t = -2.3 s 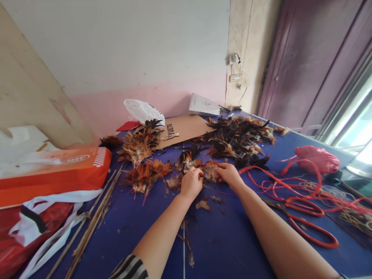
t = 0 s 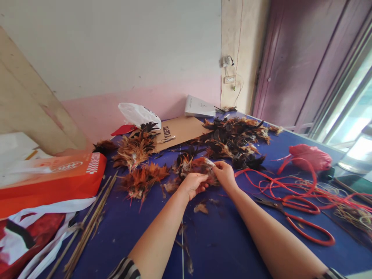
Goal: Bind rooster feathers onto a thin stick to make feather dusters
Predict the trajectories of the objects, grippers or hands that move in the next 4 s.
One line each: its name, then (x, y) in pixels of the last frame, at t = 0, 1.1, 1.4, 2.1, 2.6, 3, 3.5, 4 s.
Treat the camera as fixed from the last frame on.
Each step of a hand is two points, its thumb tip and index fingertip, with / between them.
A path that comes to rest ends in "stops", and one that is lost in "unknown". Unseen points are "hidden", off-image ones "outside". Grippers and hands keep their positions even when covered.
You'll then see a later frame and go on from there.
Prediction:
bunch of reddish-brown rooster feathers: (203, 170) (184, 176) (183, 176) (184, 177) (187, 178) (188, 181) (190, 185) (191, 186)
left hand: (210, 175)/(211, 178) (188, 179)/(190, 180) (187, 182)/(190, 182) (188, 183)/(190, 183) (190, 184)/(193, 183) (192, 185)/(196, 185) (189, 185)/(195, 186) (186, 181)/(200, 186)
right hand: (214, 167)/(212, 166) (193, 181)/(196, 184) (191, 184)/(192, 185) (191, 182)/(192, 184) (192, 181)/(194, 185) (193, 183)/(195, 187) (192, 188)/(194, 191) (190, 194)/(192, 195)

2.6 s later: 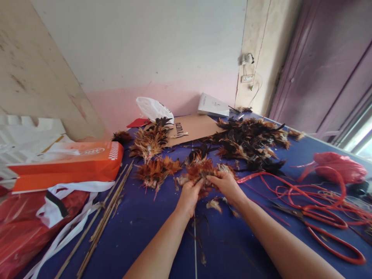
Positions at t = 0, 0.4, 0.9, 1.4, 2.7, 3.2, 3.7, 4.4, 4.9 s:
bunch of reddish-brown rooster feathers: (202, 174) (203, 176) (205, 180) (206, 181) (210, 173) (209, 175) (210, 173) (207, 175) (207, 175)
left hand: (205, 179)/(207, 179) (207, 181)/(210, 181) (204, 180)/(210, 182) (202, 175)/(215, 182) (199, 178)/(200, 177) (193, 173)/(191, 173) (204, 178)/(210, 185) (209, 184)/(208, 184) (210, 185)/(207, 185)
right hand: (207, 176)/(208, 181) (208, 179)/(209, 183) (206, 184)/(208, 186) (204, 189)/(206, 191) (211, 175)/(212, 172) (212, 173)/(216, 173) (212, 172)/(214, 171) (207, 179)/(206, 174) (207, 181)/(204, 176)

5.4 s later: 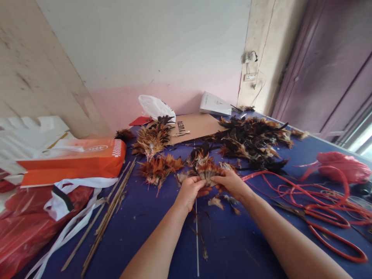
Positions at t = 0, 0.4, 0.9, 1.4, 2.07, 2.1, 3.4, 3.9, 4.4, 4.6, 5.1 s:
bunch of reddish-brown rooster feathers: (207, 173) (205, 175) (205, 175) (205, 177) (198, 168) (198, 168) (196, 164) (196, 165) (196, 166) (198, 169) (198, 170)
left hand: (209, 180)/(209, 181) (210, 182)/(210, 184) (212, 186)/(212, 185) (212, 186)/(214, 185) (203, 176)/(203, 174) (203, 176)/(204, 174) (196, 172)/(197, 170) (198, 173)/(199, 171) (198, 173)/(199, 172) (205, 176)/(206, 175) (206, 177)/(206, 176)
right hand: (210, 178)/(210, 177) (209, 180)/(212, 182) (211, 181)/(213, 182) (211, 181)/(211, 179) (207, 180)/(205, 179) (207, 180)/(205, 179) (212, 171)/(212, 174) (207, 179)/(209, 180) (217, 167)/(219, 168) (211, 173)/(211, 173) (210, 177)/(206, 174)

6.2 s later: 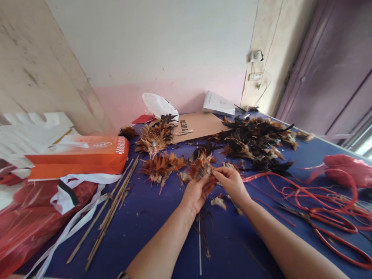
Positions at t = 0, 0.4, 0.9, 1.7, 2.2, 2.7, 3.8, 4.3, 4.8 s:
bunch of reddish-brown rooster feathers: (201, 168) (206, 170) (208, 172) (208, 174) (206, 168) (209, 171) (218, 171) (218, 172) (209, 167)
left hand: (209, 175)/(211, 173) (214, 179)/(216, 176) (216, 181)/(219, 179) (213, 180)/(215, 180) (214, 178)/(216, 179) (216, 183)/(216, 191) (217, 185)/(222, 189) (221, 186)/(220, 193) (213, 179)/(215, 184)
right hand: (213, 173)/(212, 174) (216, 176)/(217, 177) (219, 182)/(215, 181) (219, 178)/(213, 167) (214, 176)/(213, 175) (213, 183)/(212, 184) (212, 178)/(213, 176) (212, 178)/(213, 177) (218, 168)/(216, 168)

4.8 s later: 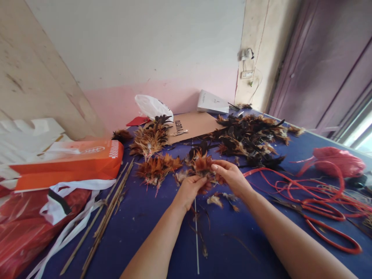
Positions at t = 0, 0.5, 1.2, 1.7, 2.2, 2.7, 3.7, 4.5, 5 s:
bunch of reddish-brown rooster feathers: (203, 167) (203, 166) (197, 161) (184, 160) (189, 160) (197, 162) (206, 172) (212, 175) (211, 177)
short piece of red string: (266, 203) (266, 203) (266, 203) (266, 203) (266, 203) (246, 188) (217, 182) (221, 185) (211, 195)
left hand: (208, 178)/(210, 183) (208, 177)/(210, 184) (198, 171)/(201, 173) (188, 167)/(189, 167) (194, 169)/(194, 170) (200, 172)/(203, 175) (209, 180)/(212, 184) (217, 187)/(215, 195) (213, 190)/(210, 198)
right hand: (212, 168)/(210, 167) (208, 173)/(213, 178) (207, 185)/(201, 176) (209, 186)/(203, 178) (244, 176)/(242, 178) (235, 177)/(234, 180) (218, 179)/(215, 182) (225, 177)/(225, 181) (220, 187)/(217, 191)

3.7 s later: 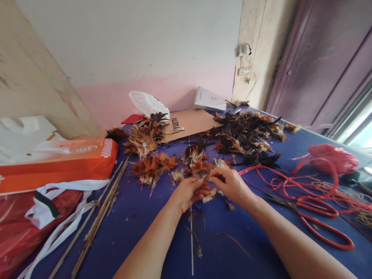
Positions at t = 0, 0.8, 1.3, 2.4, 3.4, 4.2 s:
bunch of reddish-brown rooster feathers: (201, 170) (208, 174) (206, 176) (199, 163) (200, 163) (205, 165)
short piece of red string: (209, 184) (213, 186) (203, 196) (203, 179) stops
left hand: (205, 179)/(207, 183) (212, 186)/(210, 195) (208, 189)/(205, 197) (203, 174)/(204, 178) (201, 173)/(201, 177) (204, 175)/(203, 180)
right hand: (213, 178)/(211, 181) (221, 176)/(220, 180) (215, 186)/(213, 190) (206, 179)/(206, 178) (207, 182)/(204, 177) (209, 181)/(206, 180)

